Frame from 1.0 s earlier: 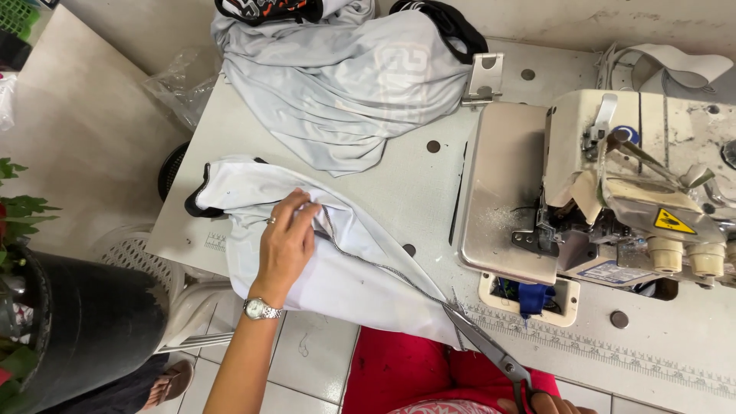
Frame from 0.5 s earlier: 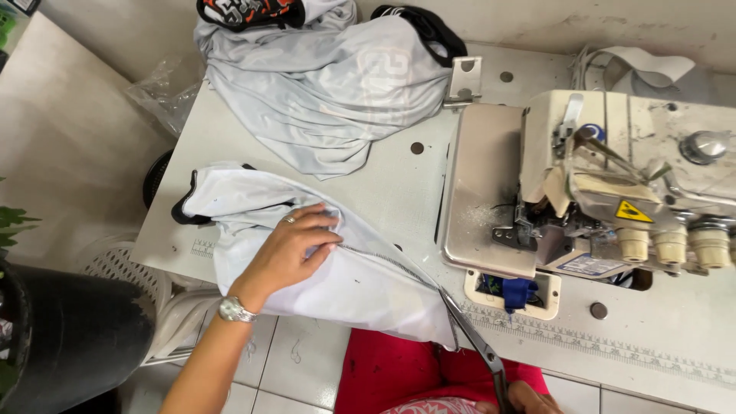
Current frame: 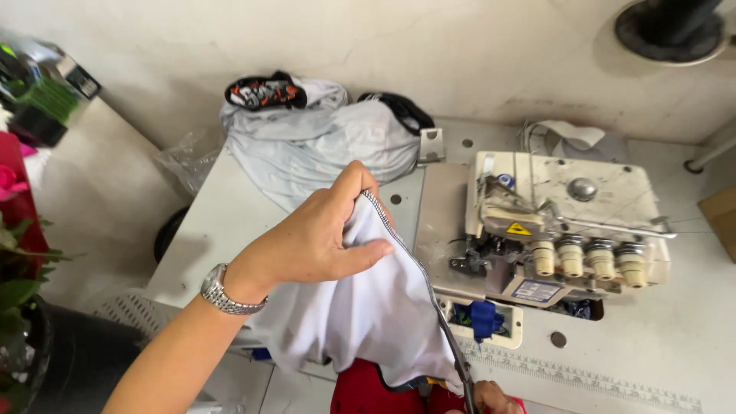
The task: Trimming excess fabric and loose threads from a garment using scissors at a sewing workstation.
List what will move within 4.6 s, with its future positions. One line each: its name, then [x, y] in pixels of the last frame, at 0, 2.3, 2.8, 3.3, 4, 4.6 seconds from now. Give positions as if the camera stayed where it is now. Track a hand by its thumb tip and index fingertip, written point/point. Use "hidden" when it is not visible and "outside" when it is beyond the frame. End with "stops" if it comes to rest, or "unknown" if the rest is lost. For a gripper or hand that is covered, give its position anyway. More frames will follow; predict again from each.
large metal scissors: hidden hidden [485, 340] [504, 349] [565, 316] [530, 320]
white garment with black trim: [362, 301] [454, 376] [458, 385] outside [436, 378] [419, 359]
left hand: [391, 255]/[365, 213] [493, 322]/[475, 275] [503, 330]/[483, 286] [509, 388]/[496, 335] [425, 299]/[455, 313] [421, 307]/[438, 302]

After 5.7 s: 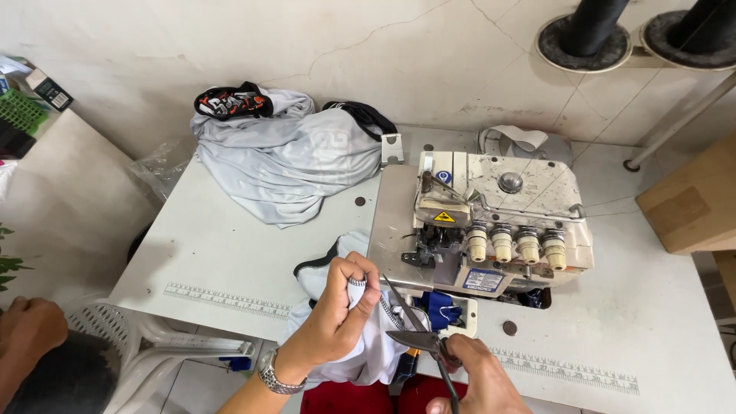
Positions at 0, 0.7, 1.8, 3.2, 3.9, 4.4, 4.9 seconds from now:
large metal scissors: [431, 343] [428, 351] [441, 360] [438, 346] [448, 354] [448, 353] [439, 345]
left hand: [372, 290]/[363, 289] [359, 283]/[347, 281] [377, 311]/[348, 276] [380, 328]/[363, 287] [381, 309]/[354, 279] stops
right hand: [424, 394]/[450, 379] [422, 406]/[451, 388] [434, 412]/[464, 399] [429, 411]/[466, 387] [439, 411]/[471, 402] [444, 409]/[480, 403] [426, 409]/[470, 381]

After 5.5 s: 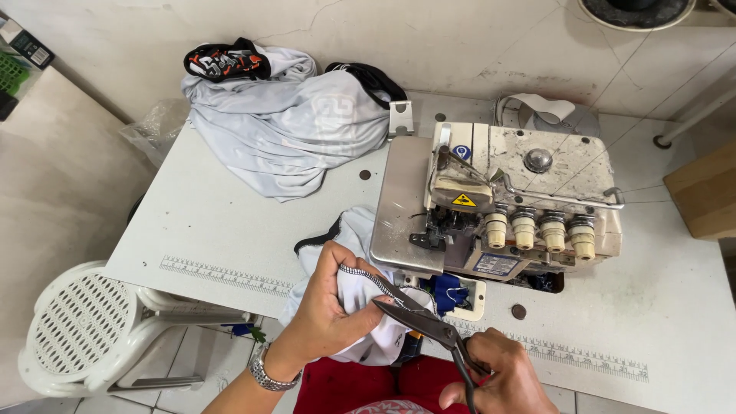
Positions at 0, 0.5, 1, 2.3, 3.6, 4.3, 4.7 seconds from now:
large metal scissors: [446, 335] [447, 331] [445, 333] [452, 328] [460, 332] stops
left hand: [385, 301]/[355, 272] [390, 300]/[360, 274] [387, 298]/[354, 273] [395, 313]/[370, 284] [409, 328]/[380, 292] [413, 328]/[390, 291] [417, 328]/[397, 291]
right hand: [435, 399]/[478, 380] [435, 400]/[474, 366] [434, 396]/[472, 372] [446, 393]/[490, 369] [452, 391]/[498, 372] [460, 396]/[499, 372] [455, 392]/[501, 379]

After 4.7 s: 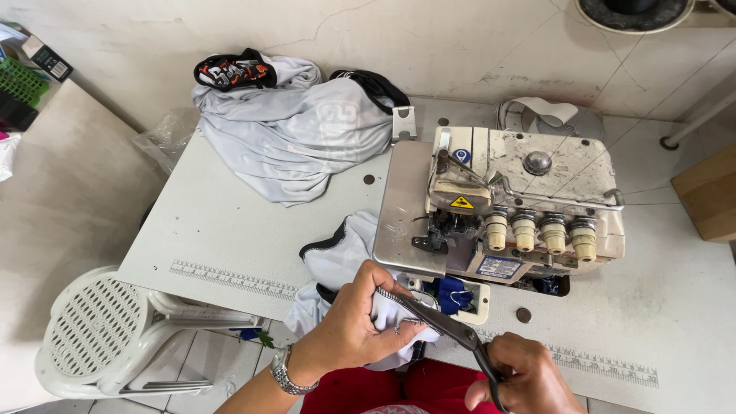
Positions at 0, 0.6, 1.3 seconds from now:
large metal scissors: [465, 336] [472, 337] [561, 346]
right hand: [458, 396]/[505, 383] [468, 395]/[506, 377] [527, 374]/[544, 356]

